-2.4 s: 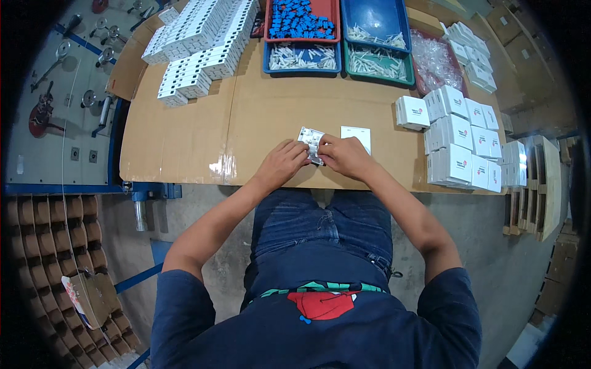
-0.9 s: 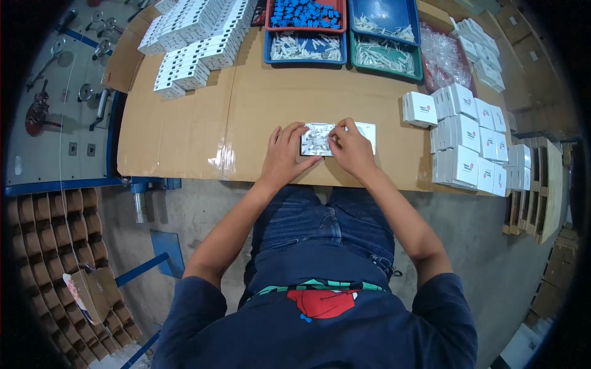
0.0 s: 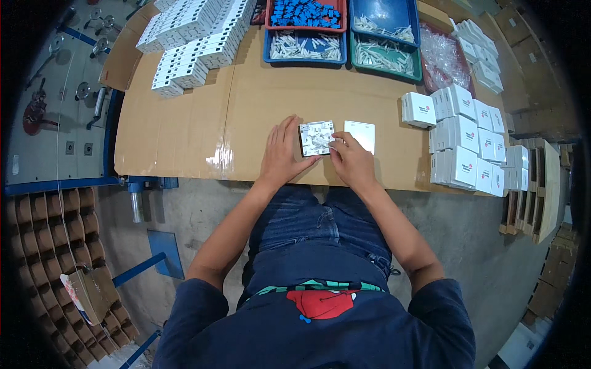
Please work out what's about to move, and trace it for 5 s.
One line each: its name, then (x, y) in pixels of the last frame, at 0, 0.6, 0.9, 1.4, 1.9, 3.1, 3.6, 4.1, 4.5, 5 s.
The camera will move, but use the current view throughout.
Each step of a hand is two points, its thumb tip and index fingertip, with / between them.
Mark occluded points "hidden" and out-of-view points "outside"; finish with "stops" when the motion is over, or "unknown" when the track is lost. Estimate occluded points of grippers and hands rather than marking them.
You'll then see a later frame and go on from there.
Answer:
white square lid with logo: (360, 137) (360, 137) (360, 137) (360, 137) (360, 137) (360, 137) (360, 137) (360, 137) (359, 136) (388, 132)
small blue plastic part: hidden hidden hidden (339, 18) (342, 95) (309, 130) (309, 131) (307, 130) (307, 128) (301, 128)
left hand: (317, 156)/(300, 121) (321, 160)/(298, 123) (322, 161)/(300, 125) (323, 159)/(301, 124) (322, 157)/(298, 121) (324, 158)/(300, 123) (322, 158)/(301, 123) (314, 154)/(299, 124) (322, 157)/(300, 122) (299, 143)/(303, 121)
right hand: (333, 151)/(333, 146) (341, 33)/(339, 28) (335, 10)/(330, 6) (342, 19)/(339, 17) (346, 104)/(342, 87) (312, 137)/(309, 125) (313, 139)/(308, 125) (306, 151)/(309, 126) (361, 139)/(380, 134) (393, 130)/(387, 120)

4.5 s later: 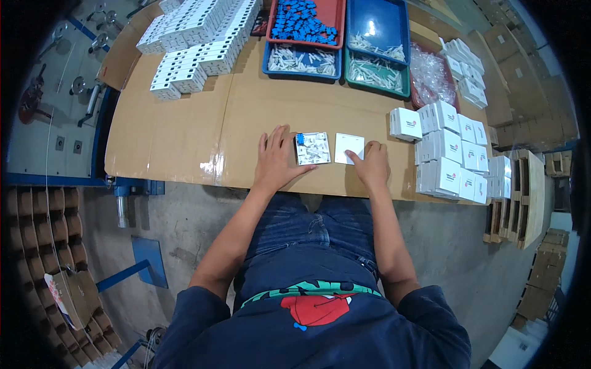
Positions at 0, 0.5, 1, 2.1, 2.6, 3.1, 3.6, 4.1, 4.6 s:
white square plastic case base with inner parts: (313, 149) (309, 155) (313, 161) (315, 172) (318, 168) (316, 171) (310, 170) (315, 172) (319, 166)
white square lid with logo: (349, 149) (377, 145) (368, 148) (322, 169) stops
left hand: (313, 168)/(293, 134) (294, 153)/(297, 132) (290, 147)/(312, 137) (300, 155)/(325, 157) (306, 158)/(319, 154) (297, 154)/(319, 152) (297, 154)/(318, 152) (297, 154)/(320, 154) (310, 160)/(316, 152)
right hand: (350, 152)/(368, 147) (382, 143)/(375, 134) (389, 141)/(360, 125) (316, 194)/(318, 144) (319, 190)/(319, 147) (318, 192)/(318, 148) (316, 193)/(319, 146) (316, 196)/(316, 146) (318, 182)/(328, 137)

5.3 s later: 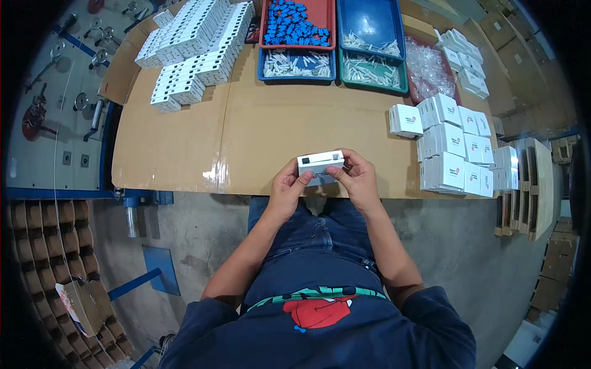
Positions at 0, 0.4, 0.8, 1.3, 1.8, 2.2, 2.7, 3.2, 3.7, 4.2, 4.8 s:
white square plastic case base with inner parts: (320, 163) (324, 166) (318, 163) (320, 155) (328, 150) (296, 136) (217, 86) (207, 81) stops
white square lid with logo: (320, 173) (322, 176) (318, 170) (319, 158) (333, 146) (309, 130) hidden hidden hidden hidden hidden
left hand: (310, 172)/(312, 158) (312, 173)/(314, 160) (307, 169)/(310, 156) (315, 170)/(310, 143) (276, 157)/(301, 142) (246, 151)/(245, 145) (252, 155)/(247, 149) (252, 159)/(246, 151) (248, 159)/(242, 152) (242, 158)/(238, 149) (281, 166)/(282, 160)
right hand: (328, 169)/(329, 155) (330, 169)/(330, 157) (327, 174)/(325, 163) (331, 161)/(331, 152) (332, 159)/(334, 142) (312, 138)/(315, 128) (232, 87)/(236, 80) (223, 84)/(227, 79) (234, 94)/(237, 96) (365, 129)/(372, 115) (400, 137)/(412, 124)

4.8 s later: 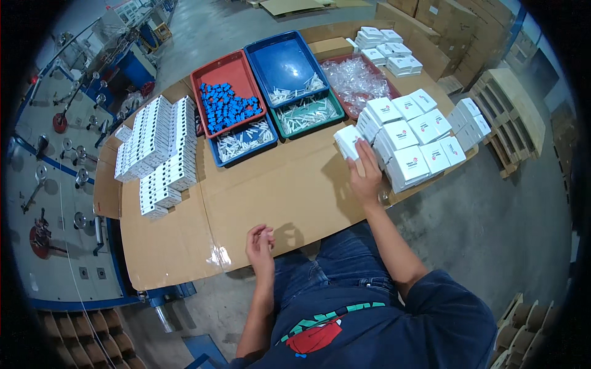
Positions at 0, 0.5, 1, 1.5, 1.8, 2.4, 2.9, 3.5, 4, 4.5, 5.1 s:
white square plastic case with logo: (350, 142) (309, 205) (311, 208) (311, 211) (311, 212) (307, 210) (306, 213) (306, 213) (301, 212) (303, 223) (291, 221)
left hand: (264, 231)/(264, 225) (291, 191)/(311, 186) (307, 202)/(319, 197) (305, 207)/(320, 201) (305, 208)/(319, 203) (306, 207)/(310, 199) (289, 218)/(279, 194) (297, 214)/(314, 204) (289, 213)/(311, 206) (278, 212)/(307, 203) (275, 217)/(288, 198)
right hand: (353, 160)/(358, 144) (323, 225)/(322, 199) (312, 232)/(310, 191) (316, 232)/(309, 197) (316, 229)/(308, 198) (319, 220)/(307, 193) (309, 225)/(299, 194) (304, 237)/(298, 201) (303, 232)/(298, 191) (302, 249)/(292, 205) (302, 243)/(290, 201)

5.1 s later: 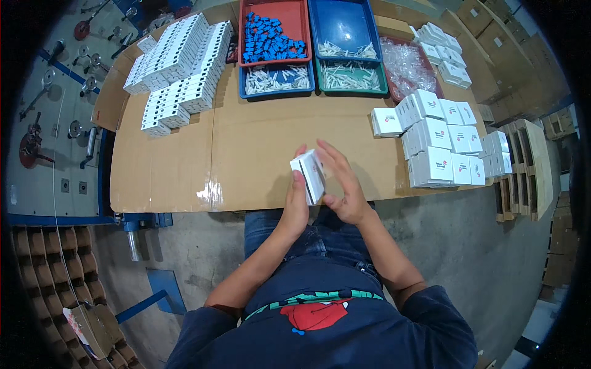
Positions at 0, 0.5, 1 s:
left hand: (293, 167)/(310, 152) (293, 165)/(307, 160) (305, 175)/(302, 153)
right hand: (316, 203)/(315, 155) (307, 218)/(316, 149) (305, 205)/(312, 151)

